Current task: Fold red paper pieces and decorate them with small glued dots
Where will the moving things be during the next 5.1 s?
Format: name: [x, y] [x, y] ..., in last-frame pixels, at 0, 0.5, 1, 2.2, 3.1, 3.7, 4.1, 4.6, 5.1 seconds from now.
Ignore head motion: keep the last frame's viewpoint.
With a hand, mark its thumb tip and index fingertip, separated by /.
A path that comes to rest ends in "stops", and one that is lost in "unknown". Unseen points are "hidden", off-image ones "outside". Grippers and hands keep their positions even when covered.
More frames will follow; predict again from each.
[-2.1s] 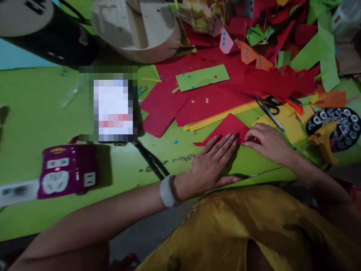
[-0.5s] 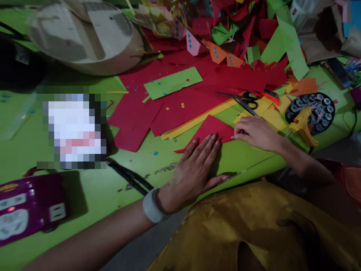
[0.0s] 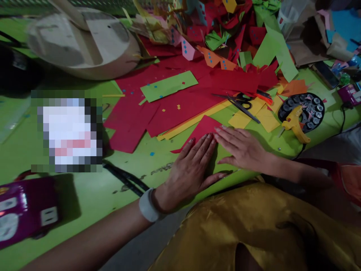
folded red paper triangle: [203, 126] [207, 128] [207, 128] [207, 133] [207, 129] [206, 130] [206, 129] [210, 130] [213, 127]
left hand: [225, 177]/[218, 139] [225, 177]/[218, 139] [227, 177]/[219, 140] [186, 184]/[174, 148] [230, 179]/[228, 140] [229, 178]/[227, 141] [229, 178]/[227, 140] [212, 179]/[212, 143] [227, 140]/[213, 156]
right hand: [219, 159]/[216, 136] [227, 161]/[223, 135] [220, 169]/[213, 139] [231, 162]/[225, 136] [238, 138]/[241, 137] [229, 139]/[234, 136] [236, 138]/[239, 132] [226, 141]/[230, 137] [228, 139]/[230, 136]

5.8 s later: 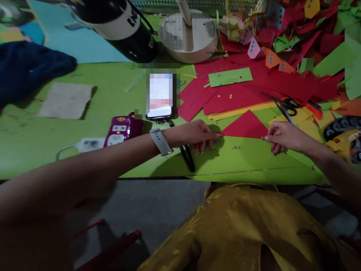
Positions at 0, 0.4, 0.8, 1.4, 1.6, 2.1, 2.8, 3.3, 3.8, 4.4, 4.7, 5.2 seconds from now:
folded red paper triangle: [247, 126] [245, 125] [243, 124] [241, 123] [241, 124] [241, 125] [245, 123] [244, 122] [246, 122] [242, 119] [242, 118] [243, 124]
left hand: [227, 137]/[208, 150] [220, 135]/[217, 136] [220, 137]/[230, 136] [224, 137]/[228, 135] [222, 137]/[226, 135] [222, 138]/[228, 138] [228, 134]/[239, 128] [246, 160]/[250, 129] [247, 161]/[251, 128] [249, 160]/[249, 129] [249, 161]/[248, 129] [232, 165]/[235, 129]
right hand: [256, 139]/[268, 137] [263, 140]/[267, 140] [266, 136]/[260, 135] [257, 134]/[254, 132] [258, 132]/[253, 131] [259, 138]/[252, 138] [254, 131]/[256, 132] [258, 131]/[259, 132] [274, 124]/[273, 127] [245, 153]/[246, 127] [245, 152]/[247, 127] [255, 154]/[258, 127]

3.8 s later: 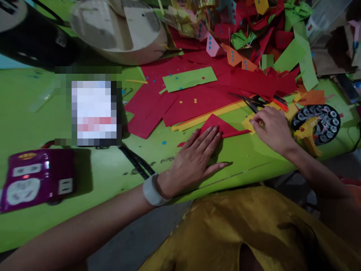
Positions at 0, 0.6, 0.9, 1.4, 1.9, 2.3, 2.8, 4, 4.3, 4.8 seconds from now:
folded red paper triangle: [217, 126] [214, 123] [213, 122] [215, 128] [210, 128] [214, 130] [216, 129] [215, 131] [214, 131] [216, 101]
left hand: [226, 166]/[224, 132] [228, 165]/[223, 132] [228, 166]/[222, 132] [211, 175]/[206, 136] [211, 177]/[206, 137] [210, 177]/[205, 138] [209, 178]/[206, 140] [206, 144]/[185, 162] [178, 143]/[153, 165] [226, 118]/[219, 131]
right hand: [247, 123]/[247, 125] [223, 158]/[220, 130] [224, 156]/[221, 130] [235, 156]/[233, 128] [212, 141]/[221, 142] [217, 146]/[232, 140] [236, 135]/[246, 135] [229, 137]/[240, 141] [229, 138]/[235, 136] [230, 129]/[240, 132]

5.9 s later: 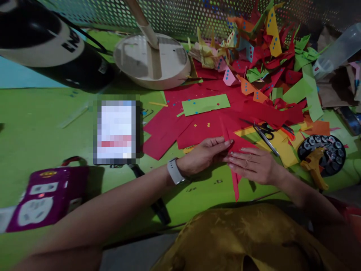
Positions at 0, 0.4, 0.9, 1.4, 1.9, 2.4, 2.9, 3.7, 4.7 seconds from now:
folded red paper triangle: [237, 148] [237, 148] [238, 147] [235, 142] [236, 142] [235, 142] [235, 142] [233, 139] [226, 143]
left hand: [233, 144]/[230, 147] [236, 146]/[234, 152] [237, 151]/[239, 150] [232, 141]/[225, 151] [231, 140]/[225, 149] [230, 139]/[225, 150] [231, 141]/[229, 141] [229, 139]/[227, 140] [240, 150]/[230, 131]
right hand: [239, 170]/[229, 168] [235, 164]/[230, 162] [235, 153]/[236, 141] [248, 147]/[259, 132] [240, 144]/[243, 141] [241, 143]/[243, 142] [240, 142]/[242, 143] [245, 137]/[246, 141] [245, 140]/[243, 143]

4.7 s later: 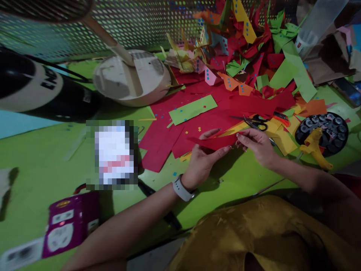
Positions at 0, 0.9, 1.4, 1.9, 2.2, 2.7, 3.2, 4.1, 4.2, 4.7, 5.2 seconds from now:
folded red paper triangle: [217, 142] [218, 142] [219, 141] [221, 141] [224, 141] [223, 138] [222, 140] [237, 141] [238, 140] [227, 155] [225, 155]
slim black and silver pen: [253, 128] [253, 128] [253, 128] [253, 128] [253, 128] [253, 128] [253, 128] [257, 130] [257, 130] [260, 131] [251, 131]
left hand: [232, 147]/[221, 130] [233, 149]/[230, 144] [231, 148]/[228, 149] [230, 148]/[228, 149] [231, 148]/[226, 151] [230, 146]/[227, 151] [233, 146]/[224, 155] [232, 151]/[228, 128] [230, 147]/[230, 134] [219, 156]/[214, 149] [217, 157]/[212, 152]
right hand: [235, 135]/[236, 139] [237, 134]/[238, 137] [237, 133]/[239, 137] [238, 132]/[241, 137] [242, 128]/[244, 130] [228, 147]/[229, 150] [235, 137]/[236, 138] [240, 143]/[247, 147] [240, 144]/[245, 146] [253, 133]/[254, 133] [262, 138]/[260, 137]

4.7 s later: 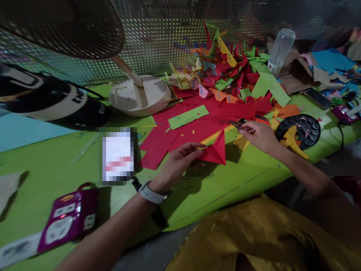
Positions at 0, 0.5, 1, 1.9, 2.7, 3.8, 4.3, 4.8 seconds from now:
folded red paper triangle: [214, 151] [213, 151] [213, 152] [214, 149] [211, 145] [213, 146] [200, 140] [189, 137]
black-handled scissors: [239, 123] [239, 123] [239, 134] [241, 134] [238, 120] [241, 124] [231, 138] [222, 156]
slim black and silver pen: [241, 129] [236, 131] [242, 124] [254, 112] stops
left hand: [207, 150]/[204, 148] [205, 150]/[202, 150] [205, 152]/[203, 150] [204, 150]/[203, 148] [200, 148]/[200, 145] [205, 153]/[206, 154] [194, 145]/[197, 149] [184, 141]/[185, 147]
right hand: [237, 132]/[239, 133] [247, 137]/[245, 137] [246, 141]/[244, 142] [243, 139]/[246, 133] [224, 139]/[233, 116] [220, 139]/[231, 116] [225, 149]/[232, 136] [222, 173]/[226, 160]

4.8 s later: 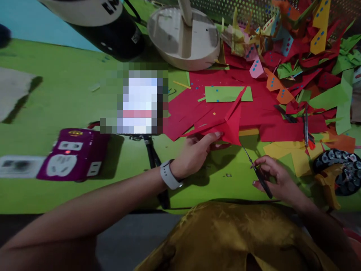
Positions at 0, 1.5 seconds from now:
folded red paper triangle: [228, 127] [236, 130]
left hand: [223, 131]/[219, 135] [229, 135]/[223, 140]

